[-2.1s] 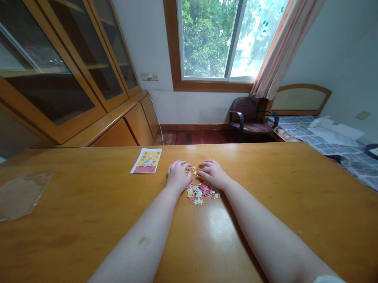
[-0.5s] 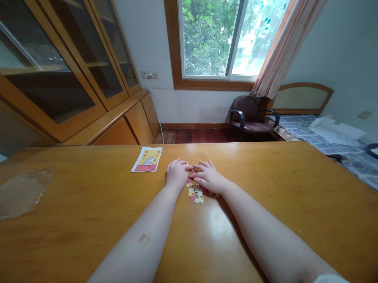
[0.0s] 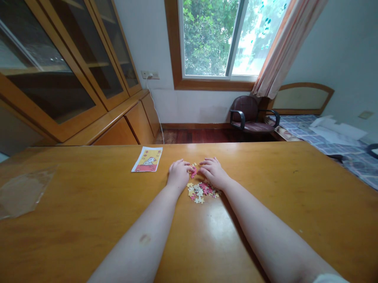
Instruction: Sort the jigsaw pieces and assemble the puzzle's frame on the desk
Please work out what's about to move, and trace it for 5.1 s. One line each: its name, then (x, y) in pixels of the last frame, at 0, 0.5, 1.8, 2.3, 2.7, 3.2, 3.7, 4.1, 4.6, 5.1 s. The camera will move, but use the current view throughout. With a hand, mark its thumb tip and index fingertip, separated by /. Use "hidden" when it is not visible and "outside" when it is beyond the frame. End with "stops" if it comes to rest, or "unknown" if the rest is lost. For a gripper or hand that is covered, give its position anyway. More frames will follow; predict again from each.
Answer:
pink jigsaw piece: hidden hidden hidden hidden hidden hidden hidden hidden (200, 171) (192, 172)
left hand: (187, 171)/(195, 171) (187, 170)/(193, 170) (184, 170)/(190, 167) (184, 169)/(191, 166) (191, 174)/(199, 173) (187, 169)/(193, 167) (192, 174)/(198, 173) (189, 171)/(195, 170) (199, 171)/(199, 173) (189, 169)/(191, 168)
right hand: (200, 169)/(196, 172) (196, 177)/(193, 177) (201, 190)/(200, 183) (202, 172)/(203, 174) (203, 173)/(203, 173) (197, 184)/(198, 183) (205, 171)/(204, 170) (203, 187)/(202, 184) (201, 173)/(202, 171) (204, 184)/(203, 181)

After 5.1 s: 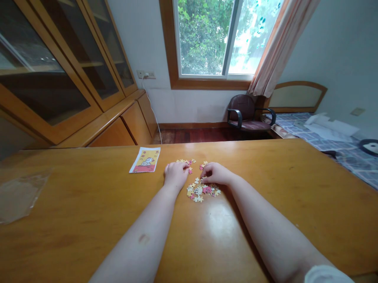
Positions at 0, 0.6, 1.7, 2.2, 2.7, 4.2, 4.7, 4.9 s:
left hand: (187, 169)/(189, 168) (189, 170)/(192, 170) (189, 168)/(193, 168) (191, 172)/(196, 172) (187, 169)/(193, 166) stops
right hand: (203, 183)/(202, 180) (207, 166)/(204, 165) (203, 169)/(203, 169) (209, 163)/(206, 161) (205, 167)/(202, 167) (199, 171)/(200, 172) (206, 174)/(211, 173) (204, 177)/(208, 176)

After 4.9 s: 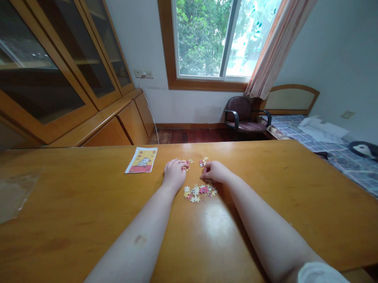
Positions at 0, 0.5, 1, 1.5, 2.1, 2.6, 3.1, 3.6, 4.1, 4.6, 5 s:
left hand: (183, 169)/(189, 168) (183, 169)/(189, 168) (184, 169)/(190, 168) (168, 167)/(170, 165) (169, 172)/(170, 170) stops
right hand: (201, 178)/(205, 176) (205, 168)/(208, 167) (206, 164)/(209, 166) (211, 168)/(213, 169) (212, 179)/(213, 178) (213, 172)/(212, 173) (210, 182)/(209, 180) (214, 175)/(215, 175) (205, 179)/(203, 177) (205, 178)/(202, 177) (201, 185)/(196, 176)

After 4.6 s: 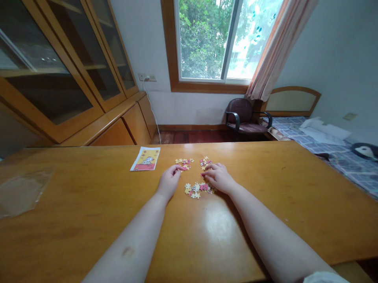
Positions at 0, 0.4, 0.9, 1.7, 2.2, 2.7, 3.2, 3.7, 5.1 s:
left hand: (179, 171)/(183, 171) (188, 179)/(194, 173) (182, 176)/(185, 172) (181, 175)/(185, 170) stops
right hand: (206, 176)/(203, 175) (201, 182)/(198, 173) (209, 172)/(210, 182) (209, 172)/(205, 175) (210, 170)/(207, 172) (215, 169)/(212, 174) (209, 179)/(205, 177) (210, 173)/(210, 174) (216, 191)/(211, 185)

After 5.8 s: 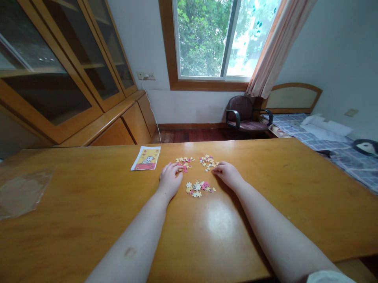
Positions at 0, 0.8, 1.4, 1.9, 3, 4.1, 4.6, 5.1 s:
pink jigsaw piece: (205, 186) (204, 185) (201, 183) (199, 181) (180, 171) hidden hidden hidden
yellow jigsaw piece: hidden hidden hidden hidden hidden (199, 178) (202, 177) (186, 175)
left hand: (180, 173)/(184, 169) (184, 174)/(188, 170) (200, 185)/(199, 186) (197, 183)/(199, 181) (181, 172)/(182, 170) (195, 180)/(196, 177) (199, 186)/(201, 176) (183, 175)/(185, 176)
right hand: (213, 172)/(212, 172) (205, 188)/(204, 185) (202, 183)/(204, 180) (201, 183)/(200, 182) (203, 183)/(204, 185) (201, 180)/(199, 179) (210, 173)/(210, 174) (209, 181)/(208, 181)

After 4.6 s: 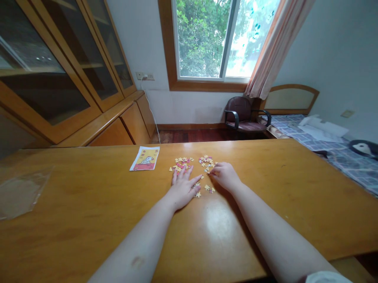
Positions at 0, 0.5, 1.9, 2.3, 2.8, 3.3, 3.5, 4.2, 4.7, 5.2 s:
yellow jigsaw piece: (202, 177) (186, 176) hidden hidden hidden hidden hidden hidden hidden hidden
pink jigsaw piece: hidden hidden hidden hidden hidden (195, 183) (195, 183) (194, 180) (193, 178) (189, 175)
left hand: (199, 186)/(201, 176) (183, 175)/(185, 177) (185, 179)/(190, 174) (190, 182)/(195, 175) (187, 181)/(192, 181) (180, 177)/(185, 177) (180, 178)/(186, 178) (192, 185)/(193, 185) (192, 181)/(193, 182) (184, 179)/(190, 176)
right hand: (210, 173)/(210, 175) (209, 181)/(207, 182) unknown

